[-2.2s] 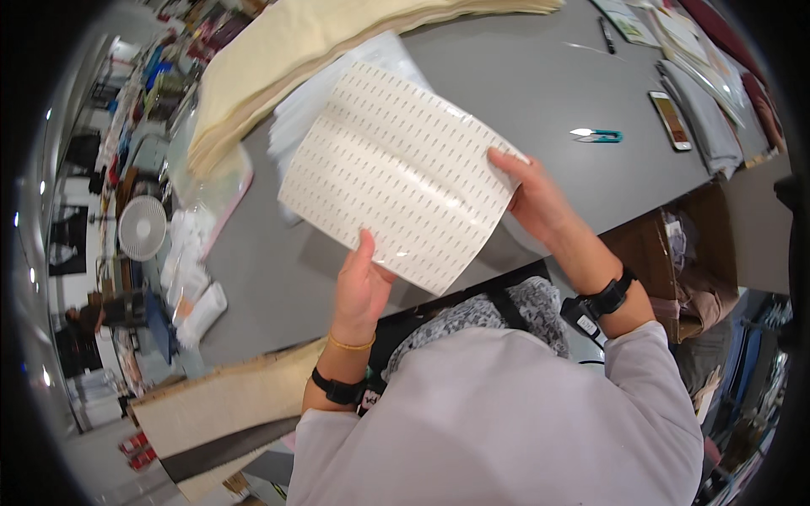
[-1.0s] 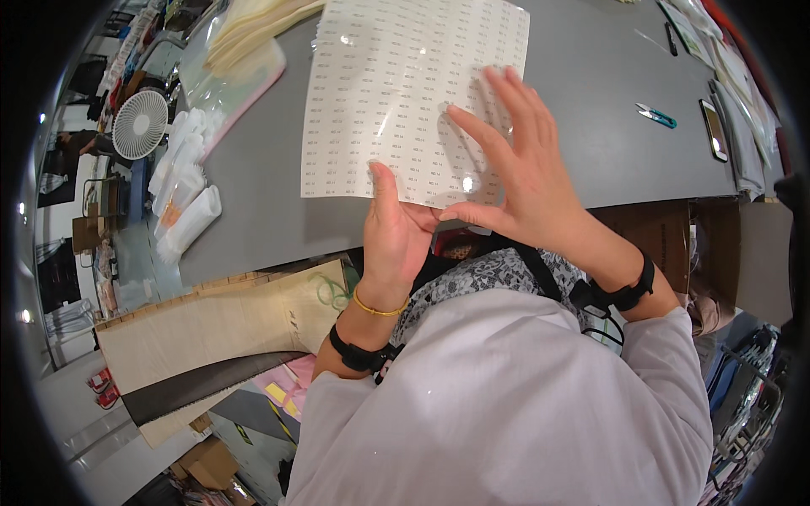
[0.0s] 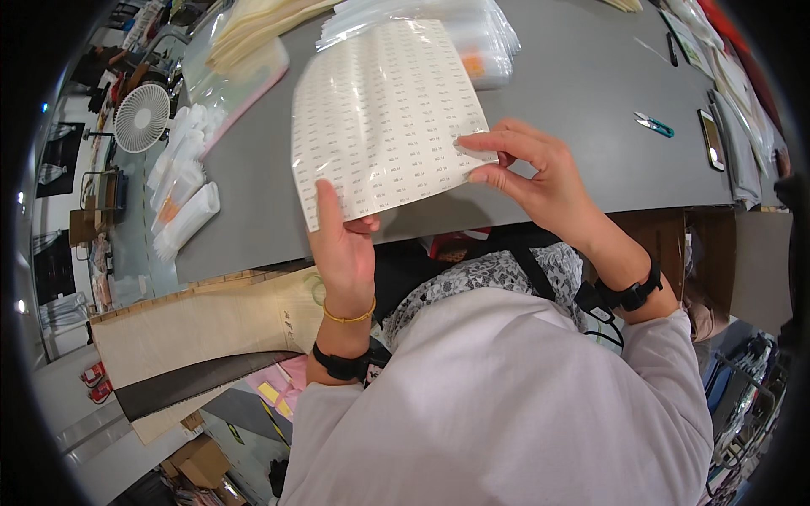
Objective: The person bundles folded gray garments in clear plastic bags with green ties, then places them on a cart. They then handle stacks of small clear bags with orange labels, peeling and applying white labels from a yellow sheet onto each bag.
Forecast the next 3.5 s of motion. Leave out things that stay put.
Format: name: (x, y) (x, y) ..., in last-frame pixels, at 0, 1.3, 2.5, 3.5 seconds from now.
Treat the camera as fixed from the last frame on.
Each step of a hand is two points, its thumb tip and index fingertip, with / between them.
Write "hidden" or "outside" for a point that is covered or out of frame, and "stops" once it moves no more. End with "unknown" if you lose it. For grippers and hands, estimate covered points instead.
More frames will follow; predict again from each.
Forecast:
white label sheet with yellow backing: (390, 124) (422, 219) (440, 203) (456, 190)
left hand: (317, 188)/(336, 172) (377, 157)/(359, 173) (461, 137)/(468, 155) (478, 126)/(483, 145)
right hand: (475, 180)/(465, 146) (434, 129)/(442, 129) (489, 148)/(477, 132) (498, 138)/(493, 126)

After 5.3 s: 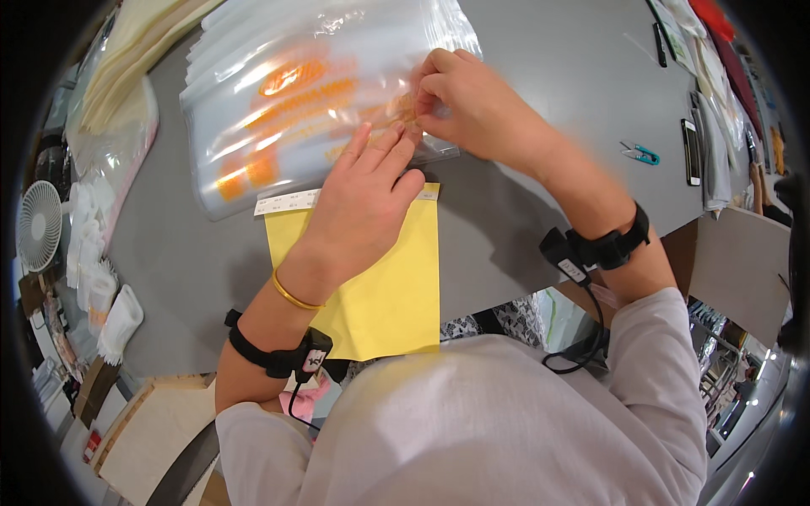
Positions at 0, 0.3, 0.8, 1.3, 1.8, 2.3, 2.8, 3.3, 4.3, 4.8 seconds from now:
white label sheet with yellow backing: (364, 268) (367, 274) (366, 278) (403, 293) (405, 299) (408, 290) (403, 293) (402, 291) (354, 270) (344, 271)
clear bag with orange print: (316, 126) (326, 124) (466, 65) (520, 77) stops
left hand: (400, 188)/(398, 187) (406, 189)/(396, 193) (396, 194)/(386, 198) (409, 198)/(409, 203) (407, 212)/(414, 207) (411, 196)/(415, 199) (409, 197)/(414, 202) (403, 192)/(405, 201) (404, 188)/(403, 183) (400, 189)/(393, 185)
right hand: (426, 112)/(432, 99) (430, 89)/(461, 87) (559, 48)/(570, 44) (430, 192)/(429, 179) (432, 204)/(430, 194) (431, 195)/(443, 186) (424, 200)/(439, 191) (438, 193)/(444, 188) (435, 129)/(447, 129) (434, 79)/(460, 86)

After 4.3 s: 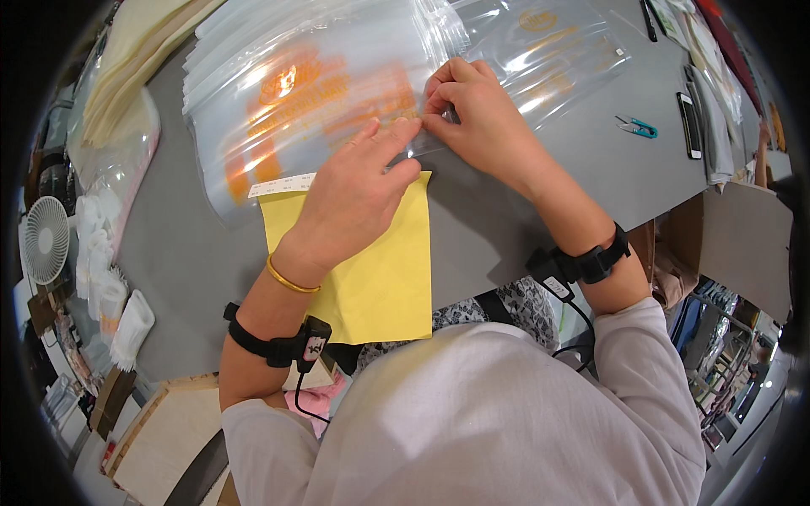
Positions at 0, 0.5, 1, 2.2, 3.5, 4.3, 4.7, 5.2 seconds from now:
white label sheet with yellow backing: (357, 259) (347, 261) (367, 269) (364, 269) (360, 270) (385, 255) (409, 272) (407, 280)
clear bag with orange print: (316, 114) (317, 108) (467, 60) (488, 55) (531, 48) hidden hidden hidden
clear bag with orange print: hidden hidden (309, 108) (309, 108) (312, 108) (514, 52) (550, 56) (550, 56)
left hand: (402, 176)/(401, 170) (398, 177)/(391, 173) (374, 166)/(368, 172) (364, 182)/(361, 178) (385, 191)/(385, 187) (382, 171)/(375, 172) (401, 205)/(405, 199) (403, 212)/(418, 192)
right hand: (428, 117)/(440, 116) (424, 68)/(450, 73) (544, 19)/(556, 6) (524, 47)/(536, 4) (424, 74)/(448, 66) (572, 28)/(573, 13) (434, 189)/(426, 166) (432, 191)/(434, 181)

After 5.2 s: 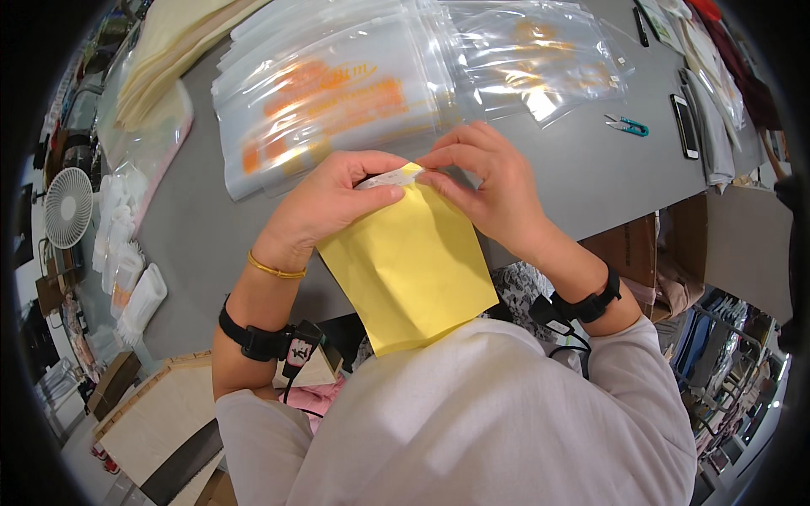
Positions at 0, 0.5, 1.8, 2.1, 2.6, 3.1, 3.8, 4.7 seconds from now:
white label sheet with yellow backing: (405, 257) (406, 234) (397, 250) (389, 248) (410, 246) (400, 246) stops
clear bag with orange print: (327, 104) (327, 104) (407, 75) (517, 62) (536, 64) (536, 64) (536, 64) hidden
clear bag with orange print: hidden hidden hidden (324, 106) (324, 106) (324, 106) (324, 106) (520, 67)
left hand: (403, 193)/(418, 179) (415, 161)/(409, 158) (393, 185)/(388, 177) (376, 187)/(374, 192) (406, 176)/(406, 185) (389, 171)/(380, 166) (396, 173)/(393, 167) (381, 194)/(378, 202)
right hand: (430, 177)/(431, 167) (481, 143)/(487, 138) (497, 36)/(505, 44) (572, 15)/(588, 6) (424, 171)/(419, 159) (442, 104)/(447, 109) (420, 110)/(438, 102) (568, 26)/(577, 14)

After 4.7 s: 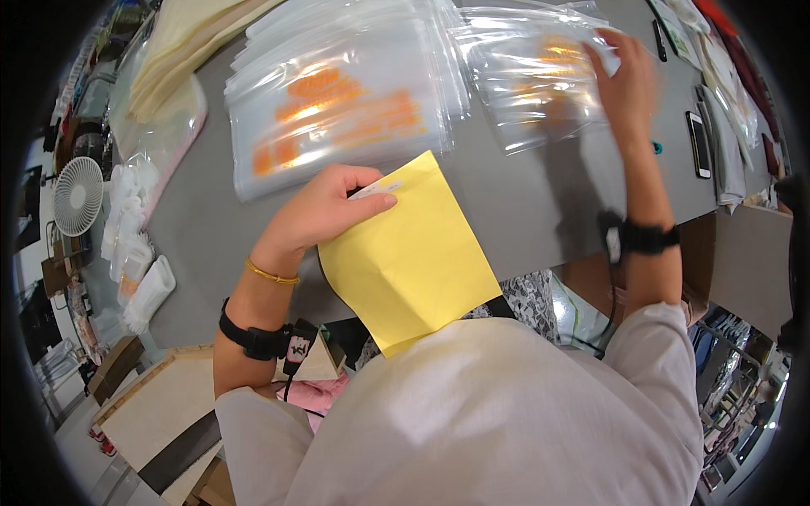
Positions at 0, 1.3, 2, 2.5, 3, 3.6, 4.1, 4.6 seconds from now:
white label sheet with yellow backing: (408, 253) (407, 250) (408, 253) (409, 257) (409, 254) (404, 252) (432, 256) (424, 247)
clear bag with orange print: (538, 78) (558, 75) (558, 75) (558, 75) (558, 75) hidden hidden hidden
clear bag with orange print: (339, 111) (339, 111) (339, 111) (339, 111) (339, 111) (487, 78) (563, 84) (563, 84)
left hand: (394, 201)/(390, 208) (409, 181)/(404, 170) (417, 181)/(411, 170) (420, 184)/(417, 173) (423, 180)/(416, 171) (371, 207)/(382, 202) (416, 192)/(426, 188) (389, 181)/(384, 177)
right hand: (588, 38)/(598, 27) (433, 122)/(443, 125) (461, 93)/(473, 93) (444, 123)/(452, 122) (446, 103)/(478, 94) (565, 43)/(570, 47) (435, 179)/(431, 167) (461, 113)/(465, 116)

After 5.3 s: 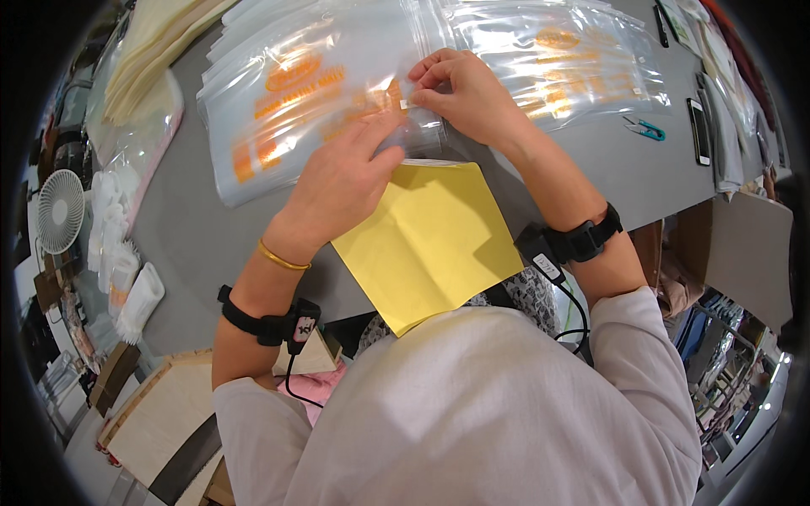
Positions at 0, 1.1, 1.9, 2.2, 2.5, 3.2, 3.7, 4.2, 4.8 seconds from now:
white label sheet with yellow backing: (425, 243) (418, 237) (434, 247) (427, 250) (425, 249) (422, 234) (407, 248) stops
clear bag with orange print: (319, 106) (493, 54) (568, 67) stops
left hand: (382, 166)/(386, 158) (390, 193)/(387, 192) (404, 187)/(423, 179) (400, 190)/(420, 184) (398, 188)/(416, 180) (396, 177)/(403, 181) (386, 175)/(388, 169) (386, 174)/(387, 169) (394, 175)/(389, 168)
right hand: (416, 94)/(422, 96) (573, 26)/(578, 30) (426, 172)/(430, 166) (424, 174)/(432, 167) (418, 177)/(429, 168) (425, 180)/(435, 169) (421, 103)/(426, 104) (424, 105)/(434, 111) (419, 87)/(450, 75)

